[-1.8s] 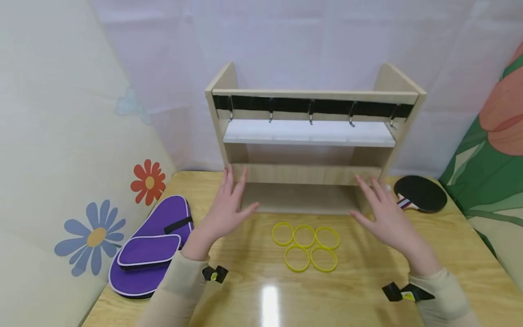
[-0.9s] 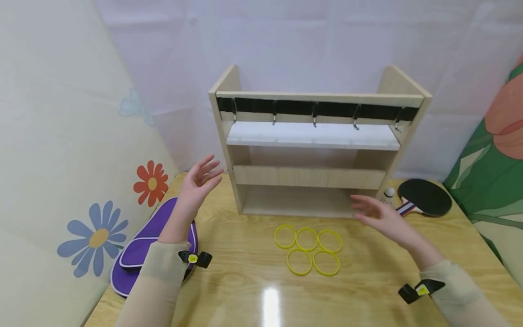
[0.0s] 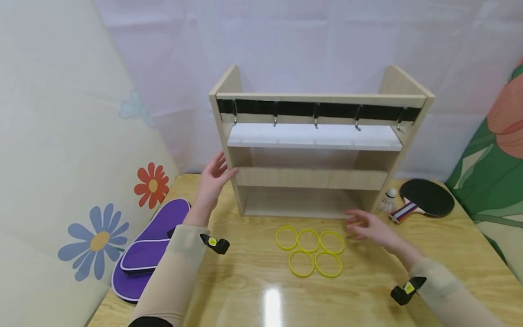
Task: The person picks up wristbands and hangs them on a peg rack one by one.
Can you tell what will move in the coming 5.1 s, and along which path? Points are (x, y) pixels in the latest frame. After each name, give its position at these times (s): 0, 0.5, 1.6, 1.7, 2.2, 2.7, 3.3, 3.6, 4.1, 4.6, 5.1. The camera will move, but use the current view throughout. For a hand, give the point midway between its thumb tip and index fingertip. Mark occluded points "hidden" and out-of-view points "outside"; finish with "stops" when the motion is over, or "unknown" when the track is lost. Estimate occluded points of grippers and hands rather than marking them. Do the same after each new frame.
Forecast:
yellow wristband: (332, 243) (332, 243) (332, 243) (332, 242) (334, 241) (337, 231) (341, 220) (340, 214) (335, 210) (326, 198) (314, 183)
right hand: (328, 219) (323, 225) (317, 231) (318, 231) (320, 230) (326, 221) (331, 212) (332, 209) (327, 205) (320, 197) (310, 181)

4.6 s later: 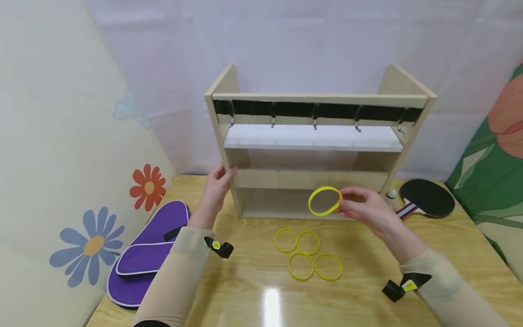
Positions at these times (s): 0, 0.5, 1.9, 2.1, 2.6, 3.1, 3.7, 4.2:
yellow wristband: (325, 201) (313, 185) (248, 139) (244, 135) (239, 134) (236, 138) stops
right hand: (319, 199) (309, 183) (247, 147) (242, 143) (236, 143) (233, 147) (232, 148) (241, 158)

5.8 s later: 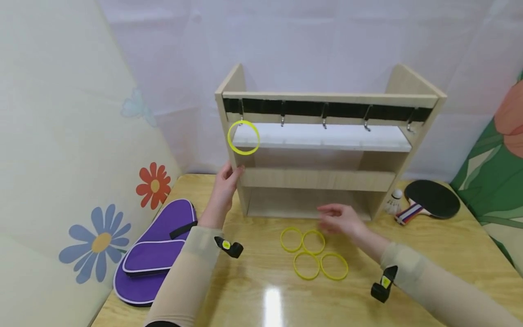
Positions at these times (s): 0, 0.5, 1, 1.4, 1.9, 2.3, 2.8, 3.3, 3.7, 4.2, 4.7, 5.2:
yellow wristband: (314, 242) (314, 242) (314, 242) (314, 242) (314, 242) (315, 241) (317, 242) (318, 229) (313, 218) (314, 201) (312, 177) (307, 159)
right hand: (301, 211) (308, 217) (307, 222) (305, 225) (304, 228) (301, 232) (303, 231) (307, 219) (306, 210) (307, 196) (306, 176) (302, 160)

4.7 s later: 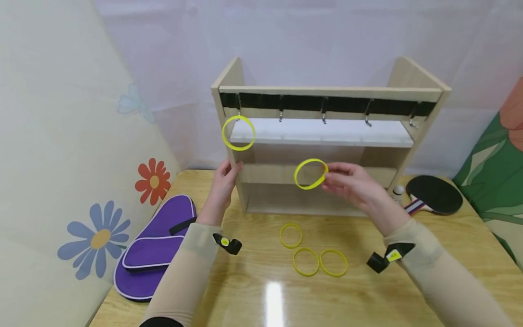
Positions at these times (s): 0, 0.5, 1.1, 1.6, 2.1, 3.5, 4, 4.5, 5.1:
yellow wristband: (311, 174) (306, 156) (299, 139) (290, 126) (284, 132) stops
right hand: (306, 173) (301, 156) (295, 144) (286, 137) (280, 142) (287, 166) (301, 194) (313, 217) (319, 233)

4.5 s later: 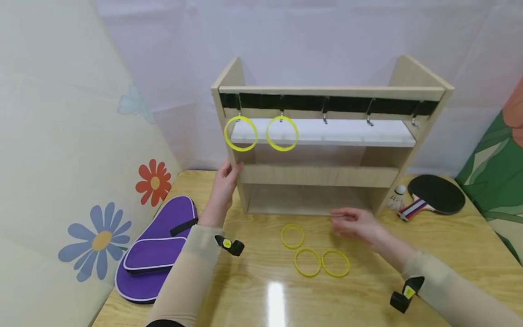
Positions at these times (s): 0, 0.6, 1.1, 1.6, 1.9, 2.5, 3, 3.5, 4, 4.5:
yellow wristband: (336, 263) (336, 263) (336, 263) (336, 263) (336, 263) (338, 262) (339, 248) (343, 233) (345, 219) (343, 201)
right hand: (315, 217) (320, 234) (320, 241) (319, 247) (320, 250) (321, 248) (328, 238) (331, 228) (338, 212) (337, 195)

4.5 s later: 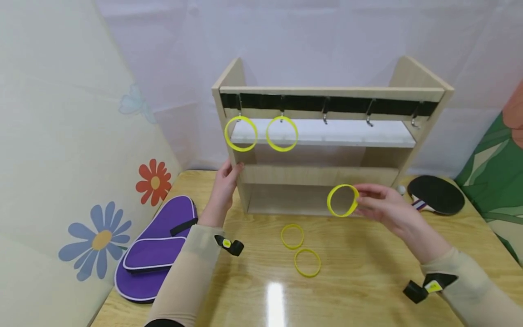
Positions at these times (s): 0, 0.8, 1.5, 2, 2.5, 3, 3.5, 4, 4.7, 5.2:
yellow wristband: (343, 201) (333, 172) (333, 132) (328, 133) (326, 134) stops
right hand: (337, 195) (327, 167) (324, 137) (321, 140) (318, 142) (317, 158) (307, 190) (301, 218) (298, 240) (297, 243)

